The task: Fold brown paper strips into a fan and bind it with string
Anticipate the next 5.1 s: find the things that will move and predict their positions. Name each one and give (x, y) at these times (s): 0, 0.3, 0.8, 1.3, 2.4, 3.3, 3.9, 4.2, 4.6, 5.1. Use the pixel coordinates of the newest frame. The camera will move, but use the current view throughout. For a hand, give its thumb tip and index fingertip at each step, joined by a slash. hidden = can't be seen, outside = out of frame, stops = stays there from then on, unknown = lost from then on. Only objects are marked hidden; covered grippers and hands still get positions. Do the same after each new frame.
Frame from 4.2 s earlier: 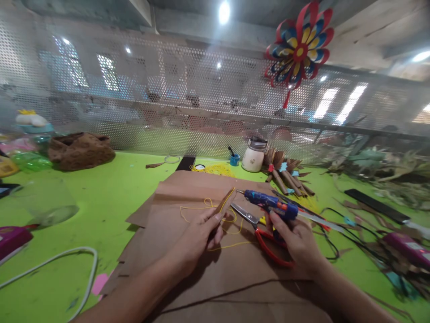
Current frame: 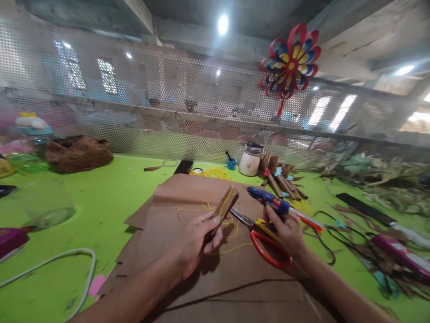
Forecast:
blue hot glue gun: hidden (266, 198) (247, 193) (255, 195) stops
folded brown paper fan: (223, 211) (220, 205) (214, 204) (226, 214) (230, 230) (233, 231) (237, 224) (232, 227) (230, 226) (233, 229)
left hand: (222, 217)/(230, 220) (218, 215)/(224, 219) (215, 214)/(218, 220) (226, 226)/(225, 237) (229, 236)/(225, 246) (226, 236)/(240, 240) (233, 227)/(227, 240) (237, 231)/(233, 239) (237, 232)/(237, 236) (239, 235)/(239, 240)

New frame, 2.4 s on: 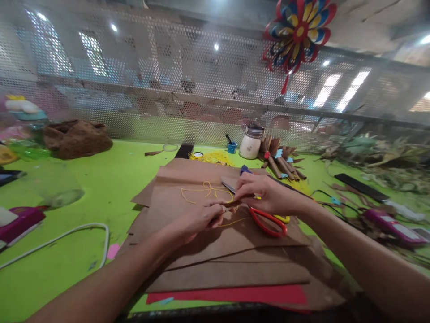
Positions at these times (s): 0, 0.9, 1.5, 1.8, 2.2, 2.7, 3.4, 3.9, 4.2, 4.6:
left hand: (227, 210)/(224, 219) (224, 210)/(238, 214) (232, 202)/(226, 214) (235, 205)/(231, 213) (235, 207)/(235, 211) (237, 209)/(237, 214) (241, 210)/(239, 209) (240, 209)/(234, 215) (239, 210)/(234, 216) (235, 208)/(231, 215)
right hand: (242, 201)/(235, 206) (257, 203)/(247, 202) (256, 203)/(248, 190) (242, 196)/(243, 184) (245, 195)/(243, 187) (249, 197)/(246, 190) (238, 204)/(241, 182) (239, 202)/(236, 189) (239, 202)/(237, 187) (246, 195)/(239, 187)

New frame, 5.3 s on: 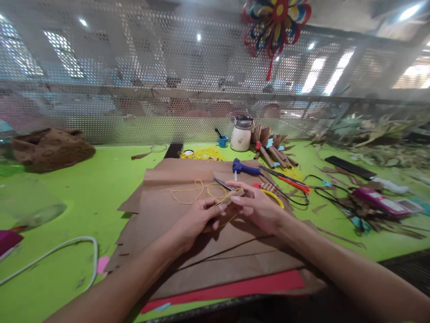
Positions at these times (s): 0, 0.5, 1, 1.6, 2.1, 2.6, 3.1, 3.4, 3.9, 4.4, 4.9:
folded brown paper fan: (226, 201) (224, 203) (222, 203) (220, 201) (219, 197) (218, 196) (217, 196) (220, 206) (218, 205) (212, 196) (208, 197)
left hand: (230, 205)/(227, 213) (227, 205)/(225, 213) (220, 206)/(218, 218) (217, 200)/(223, 209) (213, 199)/(220, 208) (214, 198)/(221, 205) (217, 199)/(225, 205) (220, 204)/(229, 208) (219, 201)/(224, 207) (214, 195)/(217, 198) (210, 194)/(210, 195)
right hand: (235, 201)/(228, 184) (235, 195)/(232, 185) (238, 190)/(235, 185) (247, 180)/(245, 183) (249, 181)/(247, 184) (242, 192)/(239, 180) (229, 182)/(225, 176) (226, 185)/(220, 182) (237, 179)/(236, 181) (250, 167)/(247, 168) (245, 175)/(243, 169)

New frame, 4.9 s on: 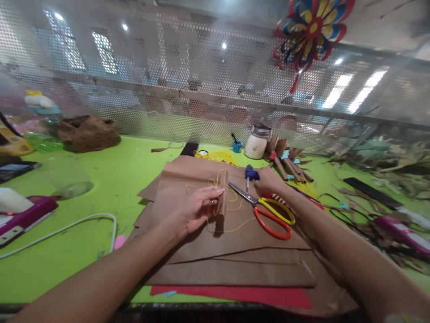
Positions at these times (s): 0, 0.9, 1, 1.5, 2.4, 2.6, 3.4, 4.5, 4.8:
blue hot glue gun: (254, 175) (257, 197) (257, 198) (257, 201) (257, 203) (259, 205) (259, 205) (259, 208) (259, 202)
folded brown paper fan: (221, 196) (218, 194) (218, 195) (219, 196) (220, 201) (220, 202) stops
left hand: (224, 193)/(223, 194) (221, 192)/(221, 194) (222, 192)/(221, 194) (223, 193)/(222, 195) (224, 196)/(225, 198) (224, 197)/(223, 201) stops
right hand: (257, 181)/(255, 175) (266, 212)/(252, 206) (267, 214)/(253, 207) (266, 216)/(256, 215) (266, 218)/(263, 221) (268, 220)/(265, 224) (267, 219)/(265, 223) (266, 221)/(263, 226) (266, 215)/(265, 222)

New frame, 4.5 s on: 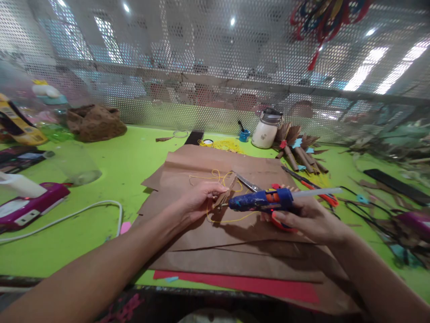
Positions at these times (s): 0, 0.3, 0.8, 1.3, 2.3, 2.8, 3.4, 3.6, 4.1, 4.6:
blue hot glue gun: (264, 200) (265, 194) (266, 201) (264, 203) (261, 164) stops
folded brown paper fan: (224, 195) (224, 195) (225, 197) (225, 197) (224, 186) (227, 182) (225, 186) stops
left hand: (226, 191)/(227, 194) (228, 192)/(225, 195) (228, 192)/(228, 195) (228, 192)/(228, 195) (229, 189)/(227, 190) (232, 186)/(232, 186) (232, 187)/(231, 188) (232, 188)/(229, 191) (228, 183)/(226, 186) (227, 181)/(224, 184)
right hand: (271, 215)/(267, 219) (272, 208)/(270, 215) (274, 216)/(272, 224) (273, 217)/(269, 224) (263, 169)/(260, 165) (226, 200)/(225, 184) (228, 203)/(231, 178) (229, 204)/(231, 180) (232, 201)/(227, 186) (235, 193)/(233, 184)

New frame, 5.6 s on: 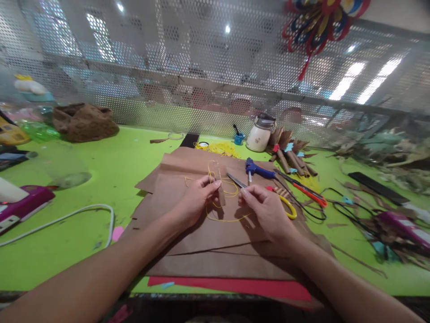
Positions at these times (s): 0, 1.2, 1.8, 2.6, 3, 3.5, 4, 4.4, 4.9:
folded brown paper fan: (220, 188) (223, 190) (223, 190) (230, 191) (230, 192) (224, 189) (226, 193) (235, 196) (236, 201)
yellow string: (211, 177) (215, 178) (217, 177) (219, 179) (219, 179) (217, 177) (219, 178) (223, 180) (223, 182)
left hand: (224, 183)/(219, 188) (227, 188)/(226, 191) (226, 187)/(228, 186) (235, 193)/(234, 195) (234, 194)/(233, 196) (225, 186)/(227, 186) (224, 188)/(226, 186) (236, 201)/(238, 195) (238, 206)/(236, 199)
right hand: (241, 191)/(241, 200) (248, 190)/(252, 203) (245, 192)/(242, 202) (232, 203)/(236, 213) (230, 203)/(233, 212) (238, 198)/(236, 206) (237, 202)/(240, 215) (237, 199)/(242, 175) (255, 189)/(252, 173)

